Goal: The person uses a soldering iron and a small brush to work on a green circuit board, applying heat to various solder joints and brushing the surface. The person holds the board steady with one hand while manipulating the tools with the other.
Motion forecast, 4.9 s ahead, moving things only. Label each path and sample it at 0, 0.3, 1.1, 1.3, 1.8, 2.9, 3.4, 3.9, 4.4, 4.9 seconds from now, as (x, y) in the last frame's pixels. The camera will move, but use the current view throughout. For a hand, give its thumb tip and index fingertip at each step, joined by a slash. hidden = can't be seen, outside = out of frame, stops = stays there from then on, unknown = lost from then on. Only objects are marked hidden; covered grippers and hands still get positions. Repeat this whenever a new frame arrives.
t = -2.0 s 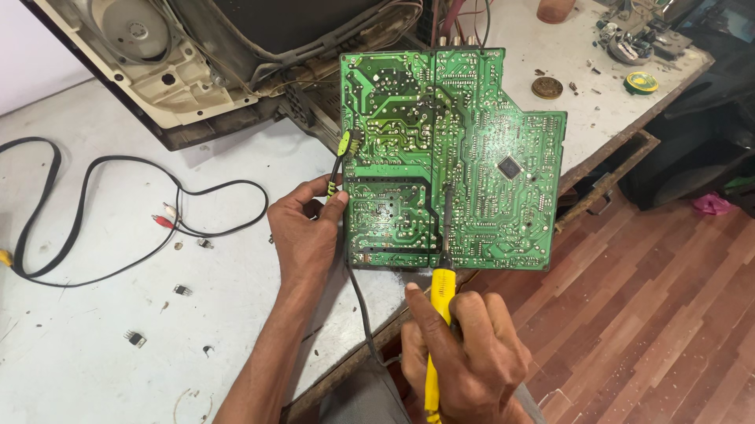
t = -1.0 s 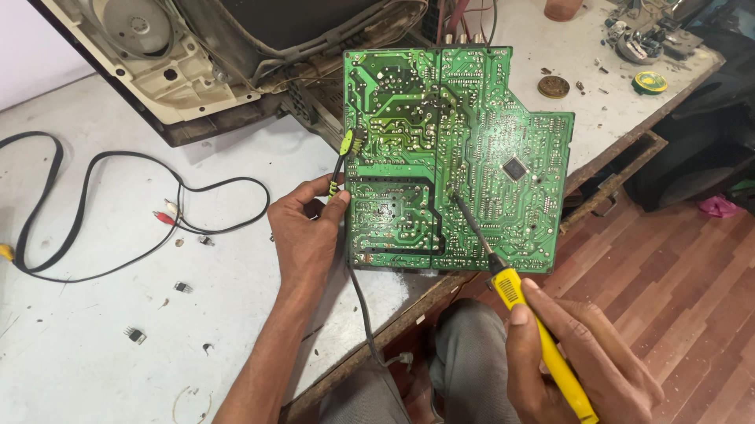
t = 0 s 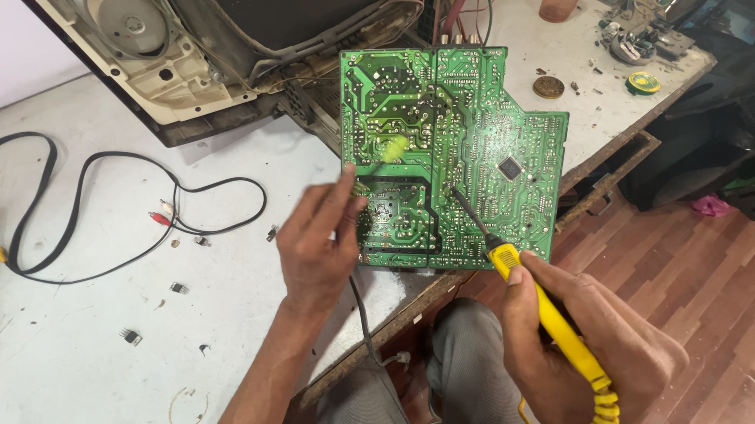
yellow soldering iron: (523, 280) (528, 280) (604, 290) (589, 287) (558, 274) (548, 259) (554, 255) (612, 271) (592, 277) (575, 262)
green and black toothbrush: (357, 180) (394, 208) (406, 242) (367, 200) (377, 203) (381, 207) (401, 207) (400, 221) (388, 219) (355, 200)
left hand: (365, 198)/(360, 169) (386, 219)/(403, 194) (388, 257)/(414, 228) (364, 212)/(372, 193) (372, 215)/(382, 199) (373, 225)/(389, 203) (390, 219)/(409, 199) (382, 239)/(401, 213) (376, 234)/(393, 214) (363, 204)/(359, 186)
right hand: (523, 265)/(531, 253) (526, 261)/(535, 253) (625, 294)/(626, 279) (604, 272)/(599, 264) (561, 260)/(564, 246) (540, 252)/(549, 231) (544, 250)/(551, 226) (618, 272)/(626, 247) (598, 272)/(600, 252) (583, 250)/(581, 241)

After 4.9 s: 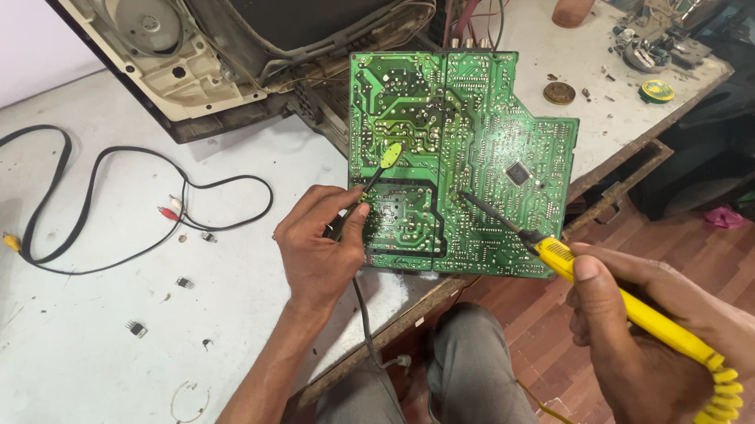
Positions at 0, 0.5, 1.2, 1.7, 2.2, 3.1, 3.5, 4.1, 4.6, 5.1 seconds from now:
yellow soldering iron: (578, 272) (579, 271) (565, 265) (570, 262) (612, 274) (580, 284) (566, 271) (575, 254) (582, 245) (622, 257)
green and black toothbrush: (356, 201) (371, 208) (380, 211) (401, 212) (417, 224) (388, 216) (390, 217) stops
left hand: (364, 206)/(360, 187) (376, 211)/(376, 195) (380, 217)/(382, 201) (400, 223)/(406, 208) (405, 249)/(419, 228) (387, 224)/(392, 206) (389, 224)/(394, 211) (392, 227)/(397, 211) (393, 227)/(398, 213) (386, 235)/(399, 214)
right hand: (587, 260)/(585, 250) (585, 257)/(586, 248) (567, 259)/(569, 242) (568, 252)/(569, 237) (632, 270)/(630, 255) (589, 277)/(591, 261) (567, 257)/(572, 246) (571, 247)/(570, 229) (571, 229)/(571, 214) (636, 251)/(626, 232)

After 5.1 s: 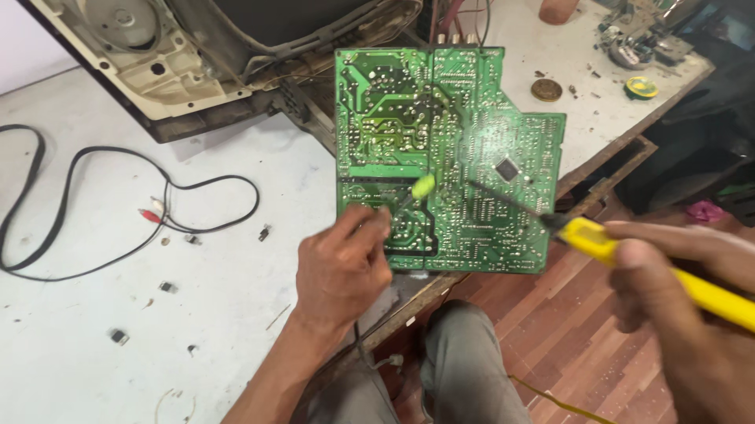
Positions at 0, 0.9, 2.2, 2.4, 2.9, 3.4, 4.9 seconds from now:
yellow soldering iron: (611, 252) (577, 264) (577, 255) (575, 255) (573, 255) (641, 256) (625, 95)
green and black toothbrush: (385, 218) (373, 205) (383, 211) (385, 213) (390, 216) (398, 215) (358, 224)
left hand: (377, 235)/(389, 213) (370, 215)/(372, 197) (380, 223)/(385, 207) (384, 226)/(389, 208) (389, 228)/(392, 214) (388, 246)/(405, 221) (363, 226)/(357, 211)
right hand: (624, 245)/(614, 227) (586, 260)/(579, 246) (581, 239)/(573, 228) (577, 243)/(574, 228) (570, 241)/(569, 225) (678, 257)/(653, 245) (630, 73)/(627, 84)

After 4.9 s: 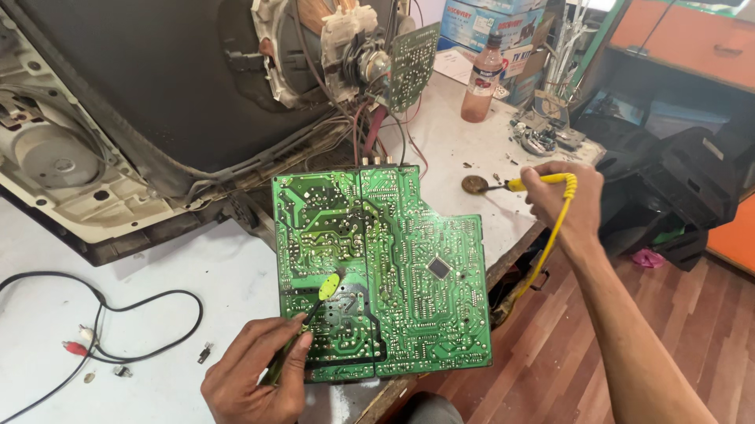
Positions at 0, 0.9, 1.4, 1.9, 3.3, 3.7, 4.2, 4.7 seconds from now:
yellow soldering iron: (526, 183) (531, 193) (562, 296) (517, 356) (501, 362) (500, 362) (503, 363) (563, 346)
green and black toothbrush: (300, 331) (316, 331) (333, 323) (335, 326) (337, 327) (337, 327) (354, 322) (346, 316)
left hand: (305, 332)/(298, 318) (320, 333)/(316, 317) (332, 336)/(333, 316) (338, 341)/(338, 320) (339, 340)/(339, 320) (340, 340)/(340, 319) (348, 353)/(359, 316) (343, 361)/(355, 318)
right hand: (525, 167)/(527, 173) (531, 176)/(536, 183) (599, 304)/(590, 297) (530, 342)/(529, 337) (506, 348)/(507, 336) (504, 350)/(504, 331) (506, 349)/(509, 339) (591, 347)/(579, 336)

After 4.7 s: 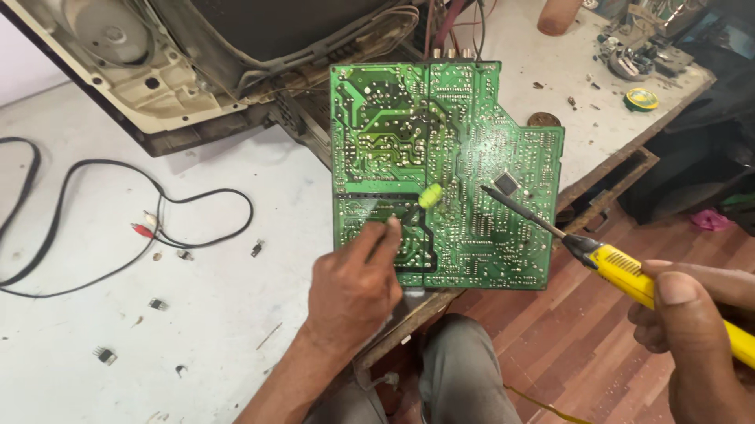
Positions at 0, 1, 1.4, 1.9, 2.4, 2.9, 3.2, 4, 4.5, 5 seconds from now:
yellow soldering iron: (632, 279) (570, 281) (566, 280) (564, 281) (571, 285) (623, 275) (623, 276) (582, 281) (580, 277) (576, 276)
green and black toothbrush: (395, 228) (385, 232) (385, 233) (387, 232) (412, 250) (417, 257) (427, 272) (393, 236) stops
left hand: (389, 271)/(405, 231) (382, 246)/(387, 227) (384, 246)/(389, 227) (385, 245)/(390, 225) (402, 272)/(415, 234) (420, 272)/(427, 251) (417, 282)/(434, 267) (395, 252)/(396, 229) stops
right hand: (672, 282)/(653, 272) (582, 264)/(581, 259) (571, 268)/(571, 258) (566, 273)/(569, 260) (579, 274)/(580, 264) (661, 277)/(649, 262) (663, 277)/(651, 266) (594, 270)/(596, 265) (592, 267)/(595, 260) (585, 264)/(586, 257)

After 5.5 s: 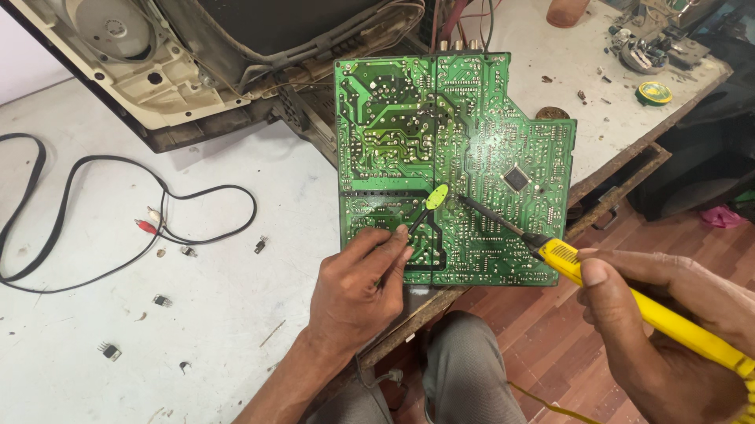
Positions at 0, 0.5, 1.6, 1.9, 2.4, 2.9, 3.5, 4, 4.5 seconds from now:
yellow soldering iron: (586, 274) (645, 267) (593, 273) (592, 273) (594, 274) (594, 276) (549, 297) (548, 297) (536, 300)
green and black toothbrush: (406, 236) (422, 245) (407, 234) (407, 233) (408, 233) (408, 234) (406, 235) (375, 217) (330, 208)
left hand: (407, 253)/(409, 230) (425, 266)/(436, 246) (408, 247)/(411, 226) (408, 248)/(411, 226) (409, 248)/(410, 225) (410, 250)/(411, 229) (408, 250)/(410, 228) (382, 230)/(377, 207) (346, 216)/(331, 194)
right hand: (593, 259)/(596, 251) (684, 263)/(663, 249) (605, 262)/(607, 255) (603, 261)/(603, 254) (606, 262)/(608, 253) (596, 275)/(602, 253) (547, 295)/(562, 268) (549, 295)/(561, 266) (540, 303)/(543, 271)

